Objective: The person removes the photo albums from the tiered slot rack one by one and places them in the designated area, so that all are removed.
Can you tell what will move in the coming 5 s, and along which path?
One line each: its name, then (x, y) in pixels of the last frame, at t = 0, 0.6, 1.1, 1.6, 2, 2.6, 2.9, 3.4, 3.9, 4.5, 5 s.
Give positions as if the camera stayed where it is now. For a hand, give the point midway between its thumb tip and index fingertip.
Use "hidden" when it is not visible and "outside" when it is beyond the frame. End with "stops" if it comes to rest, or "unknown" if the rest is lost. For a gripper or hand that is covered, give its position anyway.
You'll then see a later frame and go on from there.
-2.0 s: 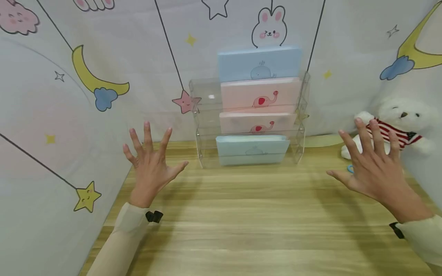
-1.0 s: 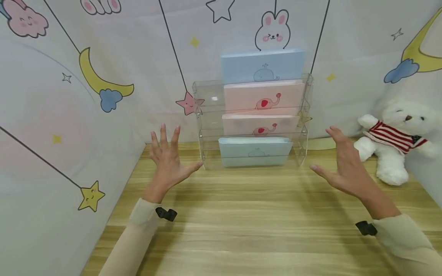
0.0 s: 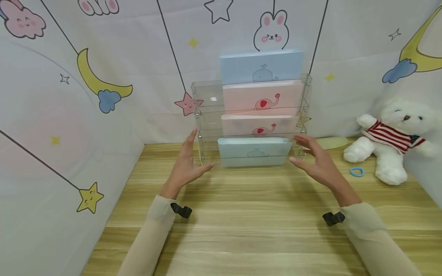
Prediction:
light blue whale photo album: (255, 153) (255, 153) (255, 153) (254, 152) (254, 152) (257, 142) (258, 145) (256, 159) (254, 177) (250, 186) (250, 187)
right hand: (288, 146) (277, 147) (271, 146) (270, 143) (269, 141) (276, 131) (278, 130) (275, 140) (271, 152) (263, 162) (261, 166)

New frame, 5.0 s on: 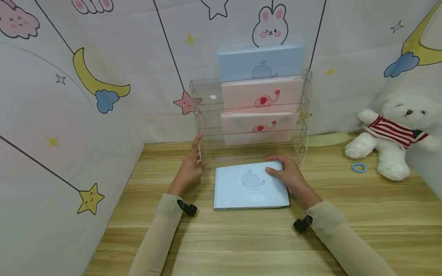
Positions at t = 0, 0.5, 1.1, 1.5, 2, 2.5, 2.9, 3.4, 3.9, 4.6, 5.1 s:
pink elephant photo album: (260, 128) (260, 128) (260, 128) (260, 128) (260, 128) (260, 128) (260, 127) (260, 127) (260, 126) (258, 123) (261, 116)
right hand: (262, 164) (265, 163) (278, 137) (286, 122) (286, 114) (281, 117) (275, 117) (275, 117) (275, 114) (274, 109) (277, 104)

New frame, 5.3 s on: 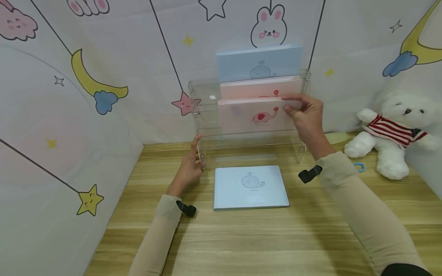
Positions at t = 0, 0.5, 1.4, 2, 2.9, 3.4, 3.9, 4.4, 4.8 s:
pink elephant photo album: (260, 116) (261, 114) (282, 128) (305, 143) (329, 163) (331, 173) (326, 177) (323, 179) (322, 182)
right hand: (277, 102) (280, 98) (303, 110) (326, 125) (350, 141) (344, 147) (335, 153) (332, 151) (343, 127)

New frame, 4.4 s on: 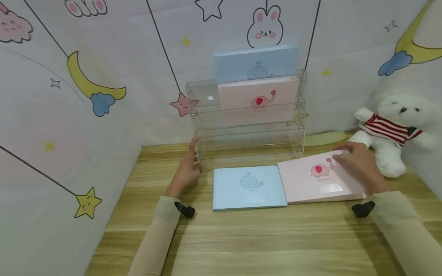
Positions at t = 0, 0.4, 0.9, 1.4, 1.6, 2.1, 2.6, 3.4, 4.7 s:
pink elephant photo album: (258, 101) (258, 101) (258, 101) (258, 101) (258, 101) (258, 101) (257, 103) (258, 103) (258, 85)
right hand: (330, 150) (340, 126) (328, 106) (310, 99) (303, 96) (292, 88) (282, 83) (272, 88) (278, 70)

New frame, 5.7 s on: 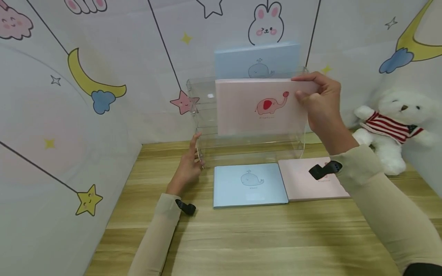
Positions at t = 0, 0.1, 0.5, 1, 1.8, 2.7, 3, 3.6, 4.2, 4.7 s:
pink elephant photo album: (264, 107) (264, 112) (263, 140) (261, 167) (259, 208) (258, 237) stops
right hand: (288, 85) (289, 90) (288, 116) (286, 144) (276, 182) (270, 208) (269, 208) (268, 207) (274, 205) (280, 194)

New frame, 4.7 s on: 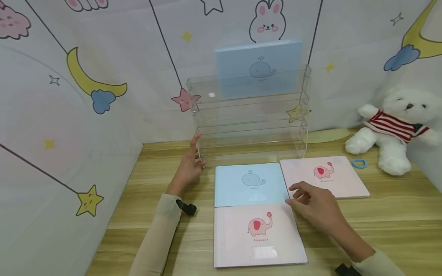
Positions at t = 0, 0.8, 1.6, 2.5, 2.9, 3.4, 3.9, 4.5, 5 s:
right hand: (282, 194) (289, 154) (294, 117) (304, 72) (305, 56) (304, 46) (293, 44) (285, 49) (280, 50)

